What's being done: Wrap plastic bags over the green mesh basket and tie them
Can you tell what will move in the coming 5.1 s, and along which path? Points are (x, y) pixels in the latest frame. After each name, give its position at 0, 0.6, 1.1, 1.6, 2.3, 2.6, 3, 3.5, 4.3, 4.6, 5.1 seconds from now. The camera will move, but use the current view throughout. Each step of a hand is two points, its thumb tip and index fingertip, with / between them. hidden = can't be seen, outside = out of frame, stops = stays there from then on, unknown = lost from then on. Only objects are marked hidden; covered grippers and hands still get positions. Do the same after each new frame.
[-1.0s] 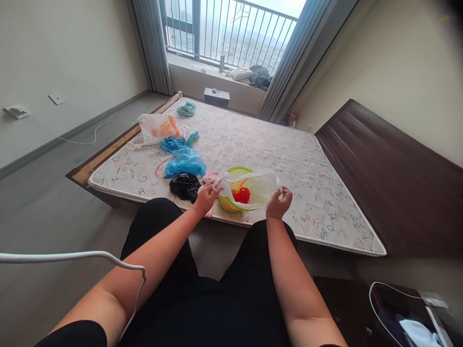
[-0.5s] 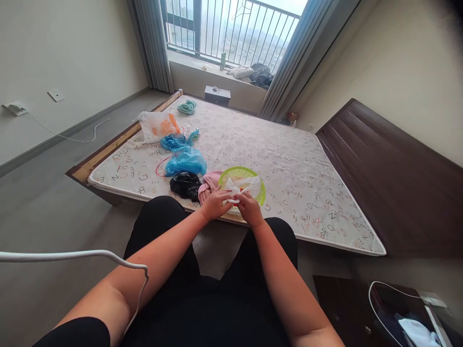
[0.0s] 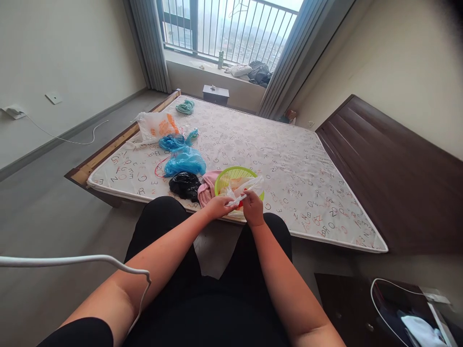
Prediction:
left hand: (236, 206)/(234, 207) (222, 188)/(226, 189) (225, 191)/(223, 199) (226, 192)/(221, 194) (229, 199)/(230, 203) (213, 182)/(215, 188) (213, 181)/(215, 187) (226, 198)/(225, 203) (224, 198)/(225, 203) (226, 200)/(225, 205) (226, 201)/(223, 207)
right hand: (243, 194)/(240, 194) (222, 205)/(225, 190) (224, 203)/(223, 203) (218, 209)/(220, 202) (222, 206)/(221, 198) (220, 208)/(222, 193) (222, 204)/(226, 190) (226, 208)/(225, 194) (226, 208)/(225, 196) (225, 209)/(225, 201) (223, 208)/(224, 203)

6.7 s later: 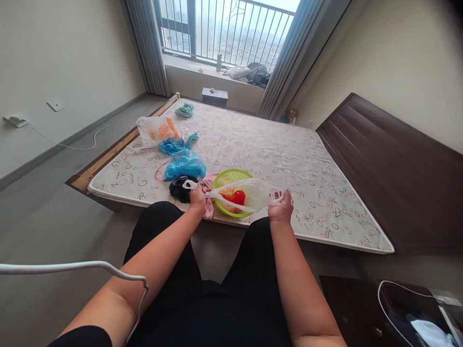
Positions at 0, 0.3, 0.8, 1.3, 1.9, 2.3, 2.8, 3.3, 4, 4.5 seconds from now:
white plastic bag with red contents: (242, 196) (238, 194) (238, 197) (230, 198) (234, 202) (236, 202) (229, 199) (235, 204) (231, 201) (232, 204)
left hand: (200, 182)/(202, 185) (197, 183)/(199, 184) (197, 185)/(197, 185) (227, 192)/(227, 196) (236, 204)/(238, 194) (239, 202)/(241, 201) (243, 209)/(246, 204) (242, 206)/(242, 206) (236, 197)/(232, 199) (233, 204)/(236, 202)
right hand: (287, 190)/(285, 189) (257, 196)/(263, 189) (280, 188)/(278, 199) (231, 205)/(228, 191) (240, 192)/(236, 196) (254, 187)/(247, 191) (240, 197)/(236, 183) (241, 192)/(234, 194) (234, 204)/(233, 207) (233, 204)/(234, 198)

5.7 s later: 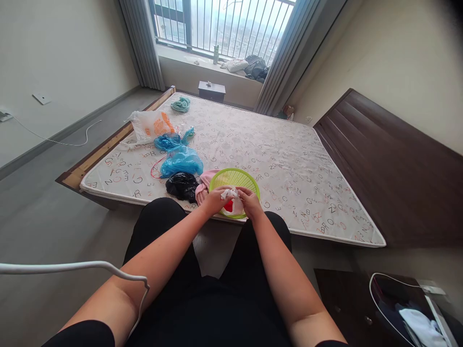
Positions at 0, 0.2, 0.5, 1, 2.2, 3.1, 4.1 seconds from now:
left hand: (230, 196)/(233, 196) (231, 195)/(234, 197) (228, 197)/(234, 198) (224, 190)/(225, 196) (221, 184)/(221, 193) (221, 186)/(222, 193) (218, 181)/(219, 188)
right hand: (237, 191)/(236, 189) (240, 189)/(242, 189) (247, 186)/(249, 188) (260, 184)/(263, 187) (254, 187)/(259, 183) (254, 188)/(256, 185) (261, 187)/(261, 186)

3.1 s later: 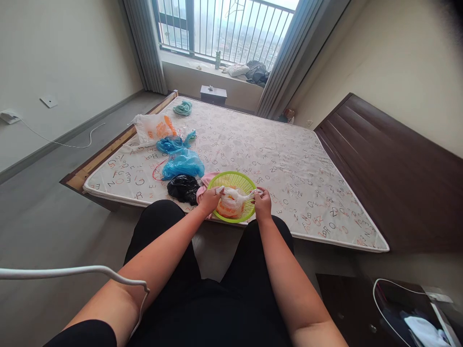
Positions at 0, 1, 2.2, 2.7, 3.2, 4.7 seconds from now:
white plastic bag with red contents: (231, 202) (231, 201) (230, 198) (232, 203) (229, 195) (136, 155)
left hand: (223, 188)/(223, 196) (220, 183)/(220, 191) (219, 181)/(219, 188) (229, 193)/(228, 199) (217, 180)/(217, 184) (124, 158)/(130, 158)
right hand: (255, 191)/(257, 188) (262, 190)/(262, 189) (251, 197)/(255, 190) (249, 197)/(255, 189) (249, 198)/(254, 188) (252, 200)/(257, 190)

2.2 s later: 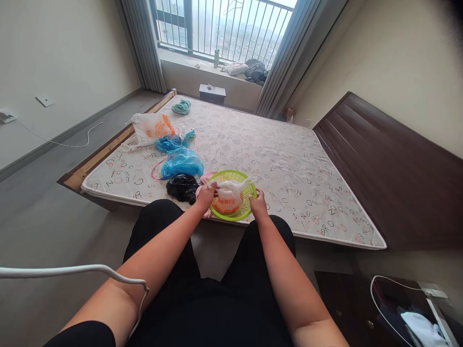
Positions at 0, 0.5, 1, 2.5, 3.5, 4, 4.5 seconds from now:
white plastic bag with red contents: (229, 197) (232, 202) (228, 194) (135, 155) (144, 169) (149, 175) (149, 175)
pink cloth: (203, 187) (203, 187) (203, 187) (203, 187) (203, 187) (206, 192) (208, 173)
left hand: (218, 180)/(218, 187) (228, 192)/(228, 198) (216, 179)/(216, 183) (122, 158)/(129, 157) unknown

